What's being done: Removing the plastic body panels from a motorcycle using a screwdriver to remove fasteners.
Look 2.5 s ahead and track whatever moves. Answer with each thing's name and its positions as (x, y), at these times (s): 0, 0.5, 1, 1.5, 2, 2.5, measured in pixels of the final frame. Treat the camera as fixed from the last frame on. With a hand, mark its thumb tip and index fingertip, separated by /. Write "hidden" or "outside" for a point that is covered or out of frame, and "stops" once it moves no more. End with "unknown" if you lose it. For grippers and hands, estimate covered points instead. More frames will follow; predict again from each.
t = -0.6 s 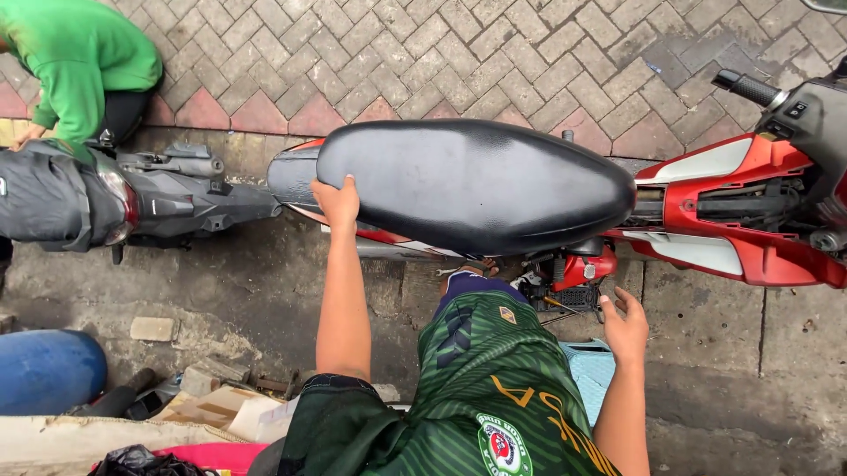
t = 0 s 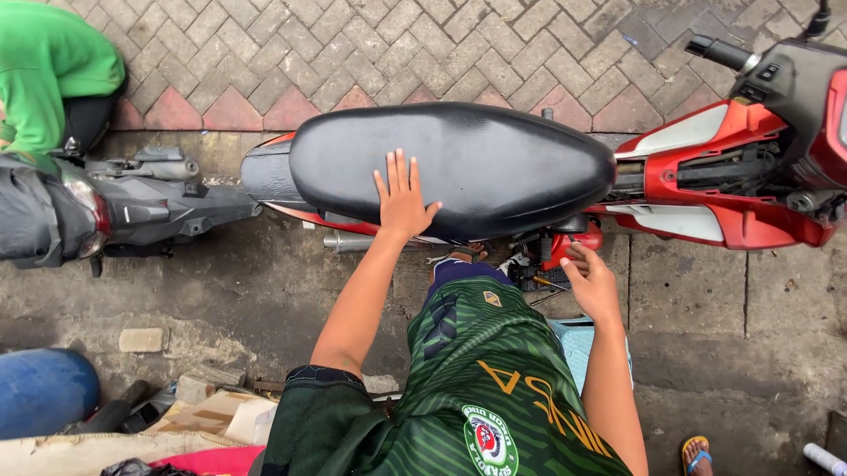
black motorcycle seat: (451, 171) (471, 160) stops
left hand: (438, 202)/(413, 161) (686, 142)/(713, 105) outside (638, 285)/(639, 289) (733, 236)/(733, 235) outside
right hand: (565, 261)/(574, 246) outside unknown

